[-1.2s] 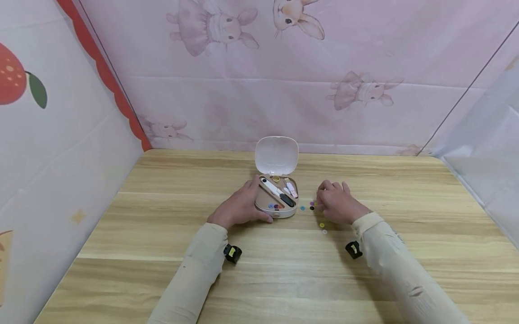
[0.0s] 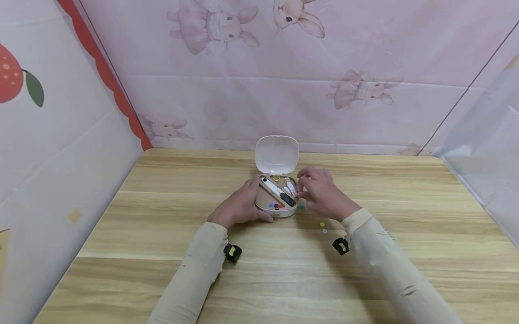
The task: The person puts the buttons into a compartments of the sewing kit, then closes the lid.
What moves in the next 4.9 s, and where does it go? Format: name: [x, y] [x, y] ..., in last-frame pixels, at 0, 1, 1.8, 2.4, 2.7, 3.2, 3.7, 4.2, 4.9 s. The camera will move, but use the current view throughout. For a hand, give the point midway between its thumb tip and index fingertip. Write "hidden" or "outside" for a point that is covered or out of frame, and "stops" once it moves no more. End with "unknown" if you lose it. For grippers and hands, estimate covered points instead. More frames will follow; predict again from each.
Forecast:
right hand: [296, 196] [276, 198] [272, 203] stops

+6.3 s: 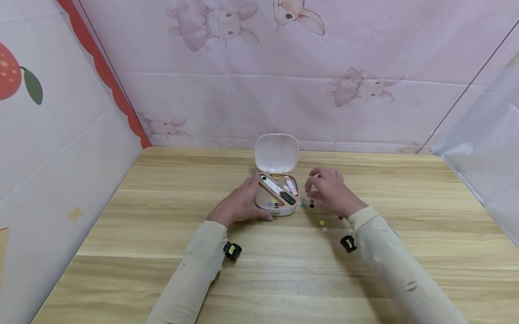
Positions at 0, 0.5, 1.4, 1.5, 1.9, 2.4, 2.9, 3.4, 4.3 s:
right hand: [304, 195] [308, 202] [309, 205] [308, 205] [307, 206] [307, 206] [308, 207] [309, 207] [308, 200]

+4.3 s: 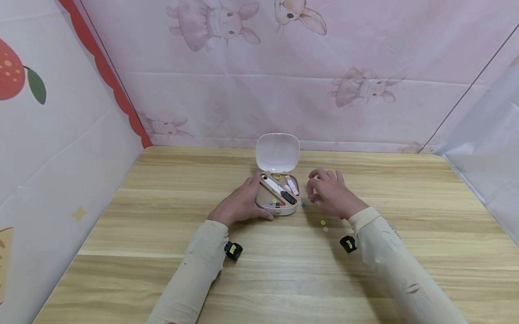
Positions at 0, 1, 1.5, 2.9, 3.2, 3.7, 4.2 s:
black button: [311, 201] [283, 198] hidden hidden hidden hidden [273, 203]
right hand: [309, 200] [284, 198] [275, 201] stops

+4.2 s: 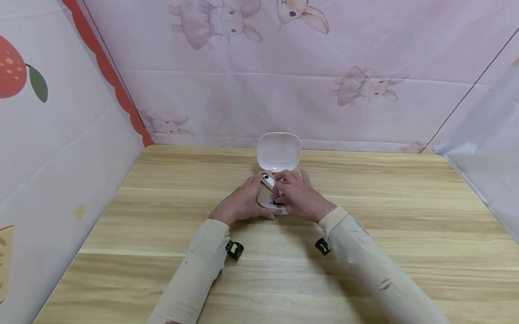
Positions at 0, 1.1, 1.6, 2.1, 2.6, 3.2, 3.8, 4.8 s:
right hand: [273, 201] [301, 191] [302, 200] [301, 204] [303, 204] [306, 204] stops

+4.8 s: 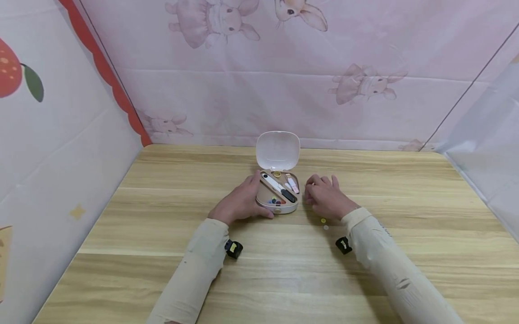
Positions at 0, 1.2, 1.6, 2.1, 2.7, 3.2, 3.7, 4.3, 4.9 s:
teal button: [307, 202] [300, 187] hidden hidden hidden hidden hidden hidden hidden
right hand: [306, 202] [296, 188] [285, 192] [277, 199] [277, 201] [278, 200] [276, 200] stops

